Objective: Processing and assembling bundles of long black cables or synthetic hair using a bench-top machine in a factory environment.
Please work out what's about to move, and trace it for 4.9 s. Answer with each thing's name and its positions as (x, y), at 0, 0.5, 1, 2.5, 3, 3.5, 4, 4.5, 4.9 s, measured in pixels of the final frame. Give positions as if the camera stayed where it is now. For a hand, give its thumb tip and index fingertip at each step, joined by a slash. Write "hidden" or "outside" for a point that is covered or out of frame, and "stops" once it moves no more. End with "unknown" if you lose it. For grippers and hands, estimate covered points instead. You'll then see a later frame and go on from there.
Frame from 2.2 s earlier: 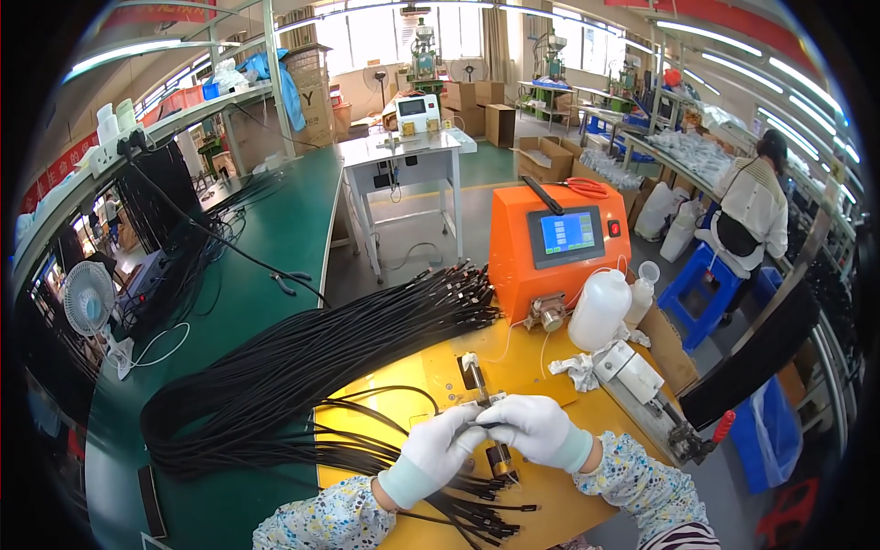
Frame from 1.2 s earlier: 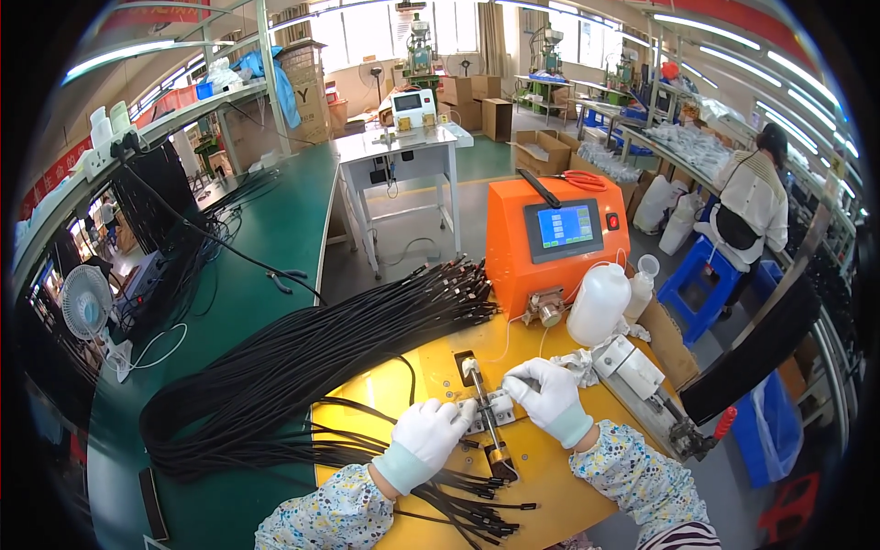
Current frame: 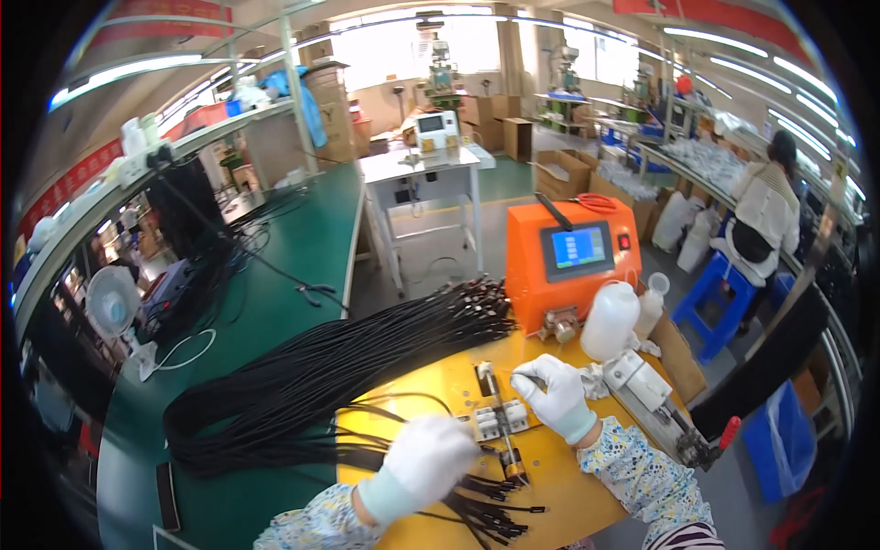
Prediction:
bunch of black cables: (360, 454) (321, 446) (312, 456) (242, 507) (229, 479) stops
left hand: (465, 461)/(471, 445) (243, 438)/(209, 433) (251, 446)/(219, 434) outside (471, 420)/(478, 396) (481, 429)/(483, 421) (470, 428)/(484, 412) (465, 435)/(486, 416) (461, 435)/(482, 414)
right hand: (511, 379)/(513, 374) (388, 503)/(371, 443) (390, 481)/(361, 451) (459, 336)/(457, 331) (492, 415)/(498, 405) (488, 429)/(492, 418) (506, 412)/(507, 407) (498, 338)/(500, 336) (497, 336)/(499, 336)

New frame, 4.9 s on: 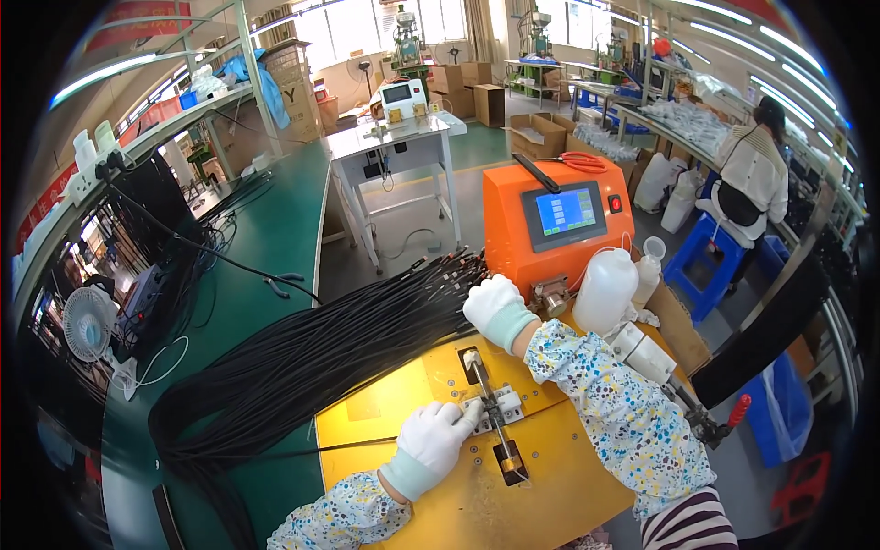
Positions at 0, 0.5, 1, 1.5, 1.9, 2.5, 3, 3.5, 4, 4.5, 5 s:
long black cable: (362, 443) (358, 430) (327, 483) (434, 526) stops
long black cable: hidden (404, 378) (411, 371) (370, 452) (370, 451) (372, 452) (360, 445) (348, 466) (452, 492) stops
long black cable: hidden hidden hidden hidden hidden (444, 324) (427, 390) (423, 391) (401, 385) (404, 385) (408, 373)
long black cable: hidden hidden hidden hidden hidden hidden hidden hidden hidden (411, 321) (414, 377)
left hand: (458, 431)/(478, 406) (456, 416)/(458, 394) (483, 491)/(500, 463) (469, 426)/(483, 400) (463, 429)/(482, 401) (467, 429)/(486, 401) (459, 420)/(462, 399) (466, 462)/(479, 444) (464, 427)/(482, 403) (466, 426)/(483, 403) (460, 421)/(461, 408)
right hand: (486, 316)/(488, 315) (499, 311)/(504, 310) (508, 336)/(511, 330) (506, 408)/(493, 401) (507, 403)/(506, 401) (490, 318)/(487, 313) (545, 361)/(551, 352) (505, 403)/(504, 397) (479, 345)/(482, 340) (450, 313)/(452, 309) (505, 350)/(504, 335)

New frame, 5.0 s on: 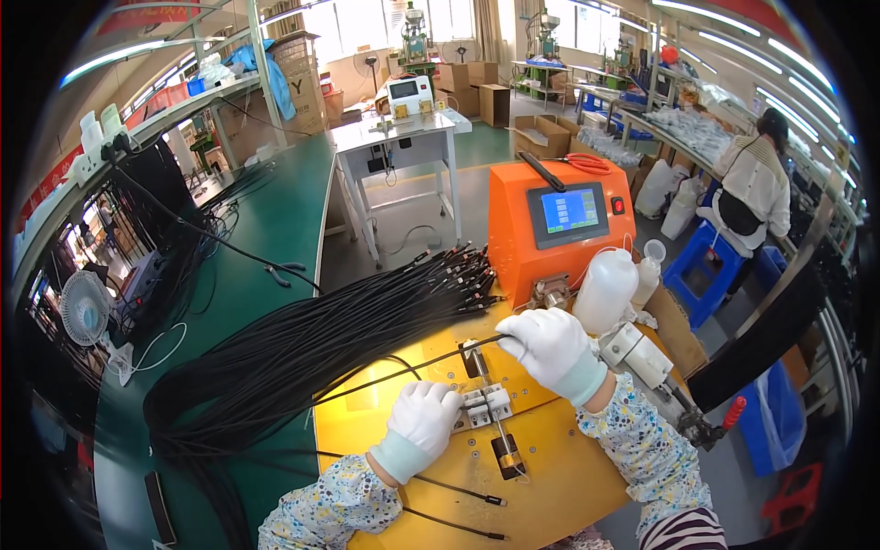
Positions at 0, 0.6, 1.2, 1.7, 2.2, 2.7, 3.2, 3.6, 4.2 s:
long black cable: (406, 364) (366, 412) (366, 412) hidden hidden hidden hidden hidden hidden
long black cable: (413, 368) (380, 409) (380, 409) (370, 408) (376, 406) (366, 405) stops
long black cable: hidden hidden hidden (406, 314) (414, 296) (375, 402) (379, 408) stops
left hand: (456, 414)/(458, 401) (460, 422)/(478, 394) (460, 424)/(480, 397) (452, 420)/(467, 395) (461, 453)/(475, 426) (476, 425)/(476, 406) (476, 424)/(477, 412) (469, 412)/(473, 395) (465, 421)/(483, 398)
right hand: (504, 343)/(503, 329) (498, 401)/(500, 393) (460, 311)/(464, 306) (445, 314)/(448, 310) (461, 290)/(459, 283) (496, 413)/(493, 404) (486, 422)/(488, 413) (501, 399)/(503, 393) (469, 314)/(469, 316)

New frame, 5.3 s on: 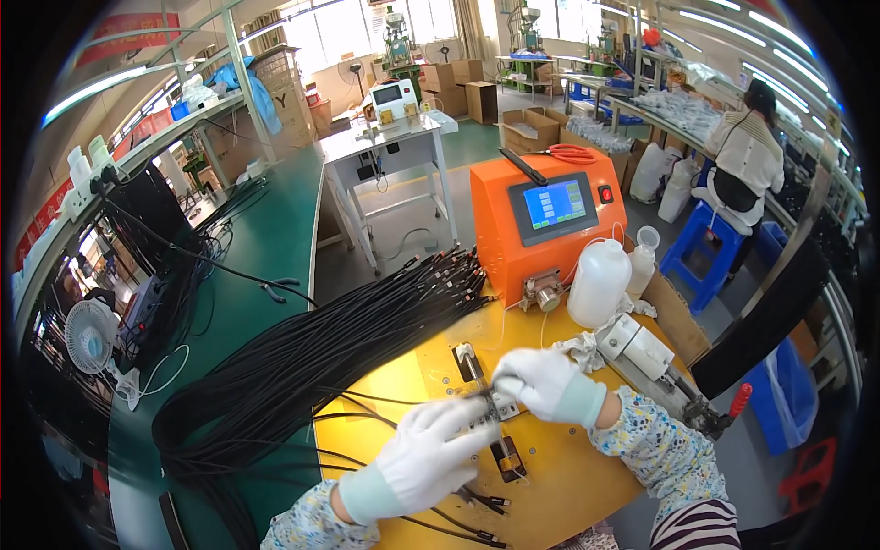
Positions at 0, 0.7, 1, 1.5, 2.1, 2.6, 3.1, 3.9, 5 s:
long black cable: (399, 401) (377, 413) (376, 416) (380, 417) (360, 410) hidden hidden hidden hidden
long black cable: hidden hidden hidden hidden (417, 367) (369, 406) (381, 422) (371, 414) (363, 422)
left hand: (474, 455)/(486, 434) (467, 419)/(473, 403) (453, 428)/(469, 399) (459, 426)/(477, 399) (448, 422)/(452, 403) (461, 433)/(467, 417) (474, 437)/(474, 425) (454, 427)/(469, 400) (456, 436)/(471, 410)
right hand: (501, 383)/(501, 380) (495, 403)/(497, 397) (492, 396)/(496, 391) (458, 303)/(459, 303) (495, 352)/(501, 345) (488, 435)/(491, 425) (483, 435)/(485, 423) (467, 312)/(469, 314) (516, 383)/(514, 372)

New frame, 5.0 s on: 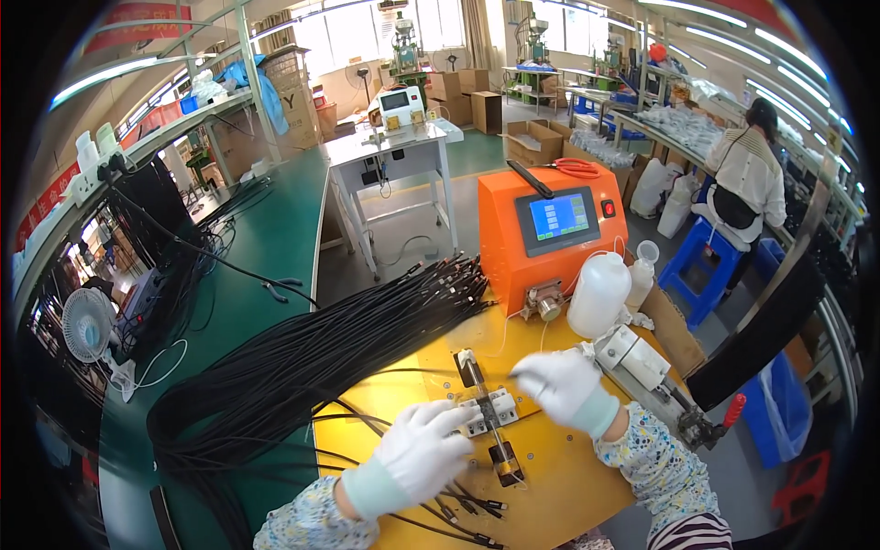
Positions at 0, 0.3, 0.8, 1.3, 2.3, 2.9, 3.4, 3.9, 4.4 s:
long black cable: (419, 370) (403, 387) (407, 381) (404, 379) (383, 400) (383, 400) hidden hidden hidden
long black cable: hidden hidden hidden (405, 316) (403, 386) (410, 382) (412, 379) (400, 376) (405, 387)
long black cable: hidden hidden hidden hidden hidden hidden hidden (414, 342) (431, 367)
left hand: (458, 439)/(473, 414) (460, 436)/(478, 409) (456, 429)/(475, 407) (454, 431)/(469, 408) (470, 442)/(468, 429) (458, 426)/(474, 401) (465, 471)/(474, 410) (453, 432)/(467, 405) (453, 440)/(462, 419)
right hand: (518, 389)/(516, 378) (491, 414)/(490, 404) (483, 350)/(483, 345) (451, 308)/(449, 303) (491, 437)/(489, 429) (496, 409)/(498, 402) (467, 322)/(468, 320) (468, 334)/(464, 330) (507, 378)/(512, 369)

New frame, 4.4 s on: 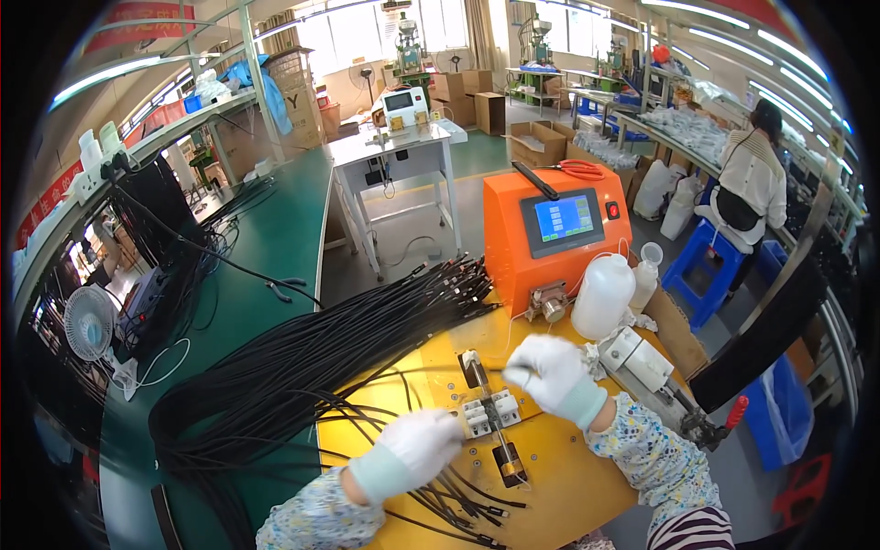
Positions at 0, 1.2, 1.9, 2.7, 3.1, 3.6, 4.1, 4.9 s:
long black cable: (433, 368) (384, 402) (393, 394) (392, 379) hidden hidden hidden hidden
long black cable: hidden hidden hidden (437, 374) (412, 379) (408, 382) (406, 382) hidden
long black cable: hidden hidden hidden hidden hidden hidden (376, 337) (392, 400)
left hand: (455, 442)/(464, 421) (466, 423)/(477, 403) (464, 433)/(481, 407) (457, 421)/(461, 404) (465, 437)/(481, 413) (461, 431)/(478, 408) (457, 430)/(477, 407) (483, 445)/(487, 412)
right hand: (509, 380)/(514, 371) (504, 405)/(505, 398) (480, 321)/(488, 322) (535, 365)/(540, 356) (501, 406)/(503, 401) (440, 340)/(438, 336) (416, 328)/(414, 325) (489, 428)/(489, 424)

